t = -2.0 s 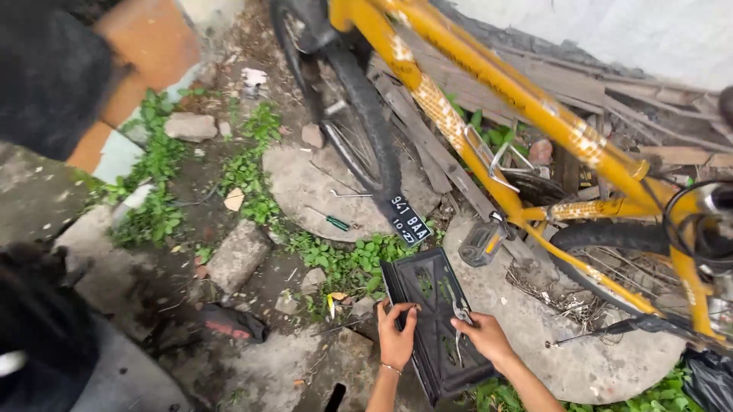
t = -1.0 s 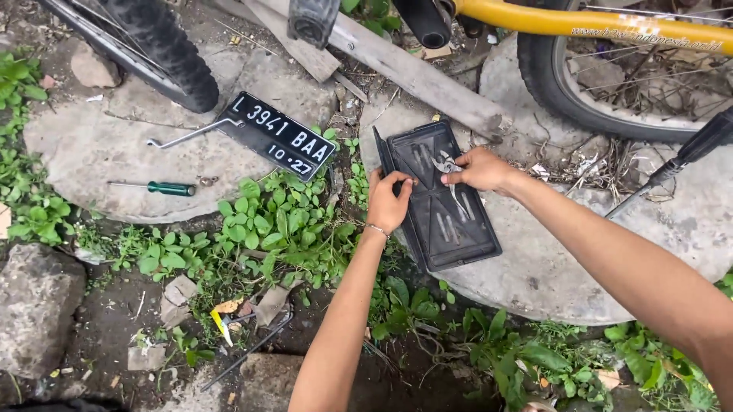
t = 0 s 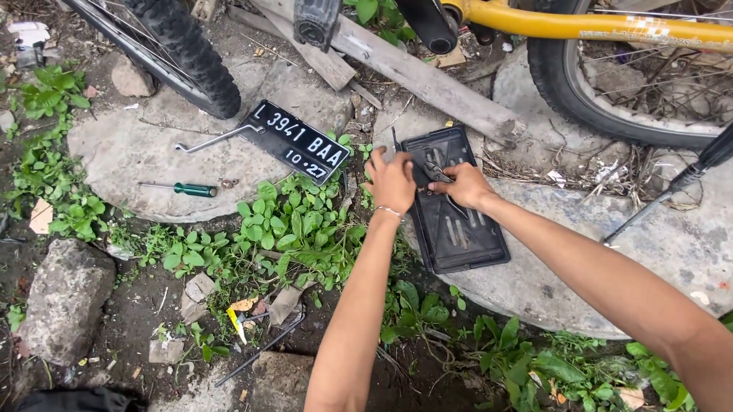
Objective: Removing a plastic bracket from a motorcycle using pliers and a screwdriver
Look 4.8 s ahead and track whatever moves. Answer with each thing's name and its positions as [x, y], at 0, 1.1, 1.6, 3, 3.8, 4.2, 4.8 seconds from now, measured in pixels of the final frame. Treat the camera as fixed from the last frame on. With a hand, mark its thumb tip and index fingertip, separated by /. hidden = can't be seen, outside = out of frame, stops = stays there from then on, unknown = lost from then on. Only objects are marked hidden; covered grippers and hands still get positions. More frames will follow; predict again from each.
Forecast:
metal pliers: [447, 187] [449, 191] [444, 188] [456, 189] [427, 180] [728, 372] hidden
left hand: [409, 166]/[412, 159] [227, 197]/[215, 190] [223, 194]/[219, 189] [418, 188]/[417, 186] [435, 178]/[420, 173] outside unknown
right hand: [431, 186]/[439, 178] [444, 192]/[451, 199] [431, 190]/[449, 173] [456, 183]/[448, 181] [436, 190]/[429, 174] outside unknown

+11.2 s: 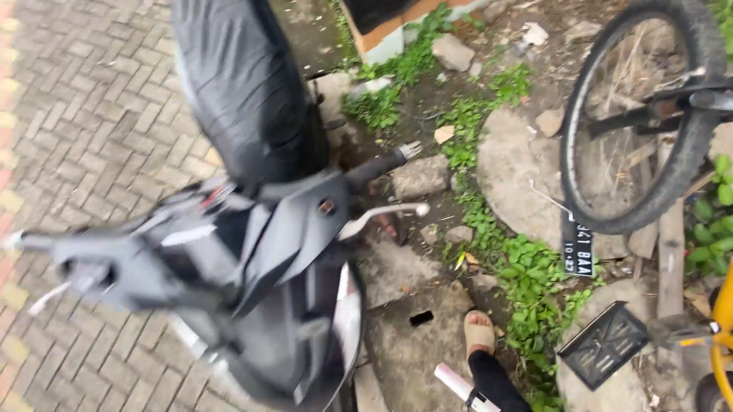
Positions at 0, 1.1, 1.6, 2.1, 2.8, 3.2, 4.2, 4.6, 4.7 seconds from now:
metal pliers: hidden outside outside outside outside outside [95, 50] [138, 71] [148, 80]
green-handled screwdriver: hidden hidden hidden outside outside outside [108, 147] [135, 133] [140, 135]

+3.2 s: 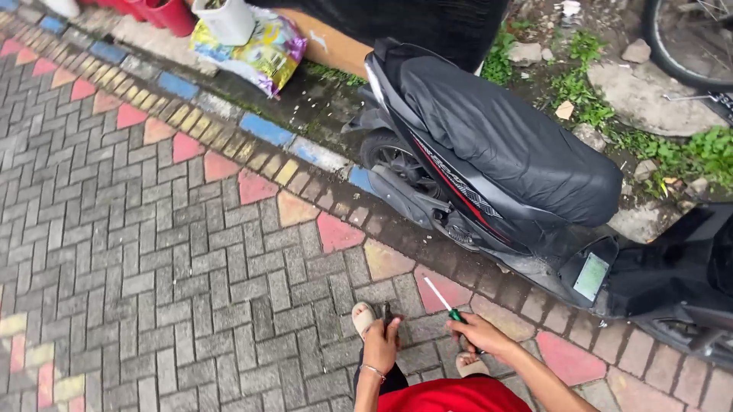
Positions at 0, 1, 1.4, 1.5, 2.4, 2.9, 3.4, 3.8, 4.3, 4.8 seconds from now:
metal pliers: [388, 323] [374, 216] [375, 219] [376, 223] [425, 259] [425, 245] [414, 222] [421, 220] [429, 218] hidden
green-handled screwdriver: [452, 312] [430, 305] [396, 284] [378, 288] [432, 279] [425, 283] stops
left hand: [397, 320]/[390, 337] [378, 217]/[379, 224] [376, 218]/[378, 224] [375, 223]/[376, 229] [420, 260]/[420, 256] [421, 245]/[417, 242] [416, 220]/[411, 224] [425, 213]/[426, 212] [427, 218]/[428, 217] [429, 218]/[431, 218]
right hand: [448, 323]/[450, 332] [423, 302]/[425, 309] [391, 282]/[391, 285] [373, 286]/[375, 289] [433, 288]/[435, 283] [412, 253]/[414, 257] [413, 223]/[415, 221] [421, 221]/[422, 215] [427, 218]/[428, 211] [433, 215]/[432, 210]

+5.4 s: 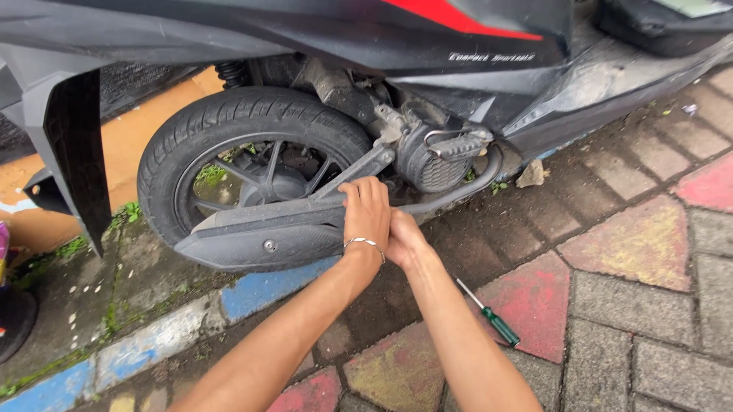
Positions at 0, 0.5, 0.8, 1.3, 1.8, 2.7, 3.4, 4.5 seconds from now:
left hand: [378, 206]/[367, 191] [344, 221]/[363, 189] [343, 225]/[365, 196] [351, 220]/[364, 198] [347, 209]/[374, 196] [341, 204]/[363, 195] [345, 195]/[359, 194] [367, 194]/[363, 198]
right hand: [384, 204]/[372, 205] [383, 202]/[372, 208] [380, 203]/[370, 211] [384, 208]/[377, 220] [380, 211]/[369, 220] [375, 212]/[366, 217] [391, 206]/[366, 213] [395, 184]/[356, 199]

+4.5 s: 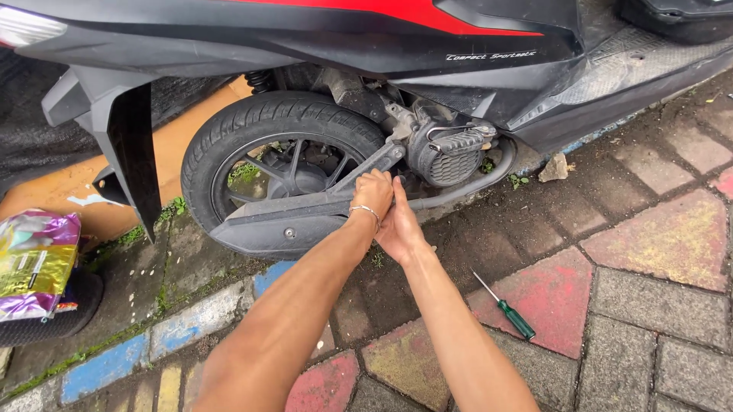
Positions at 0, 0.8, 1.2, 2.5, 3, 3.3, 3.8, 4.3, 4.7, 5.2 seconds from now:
left hand: [378, 184]/[375, 188] [370, 196]/[373, 194] [369, 197]/[370, 188] [371, 220]/[371, 162] [360, 207]/[356, 209] [352, 212]/[359, 205] [328, 206]/[344, 208] [318, 208]/[335, 209] [325, 216]/[335, 209] [336, 216]/[343, 208]
right hand: [395, 172]/[363, 188] [379, 187]/[362, 193] [384, 172]/[373, 184] [373, 173]/[360, 181] [384, 189]/[378, 201] [371, 194]/[368, 195] [379, 195]/[368, 194] [368, 205]/[381, 203] [392, 207]/[398, 213] [389, 197]/[397, 201]

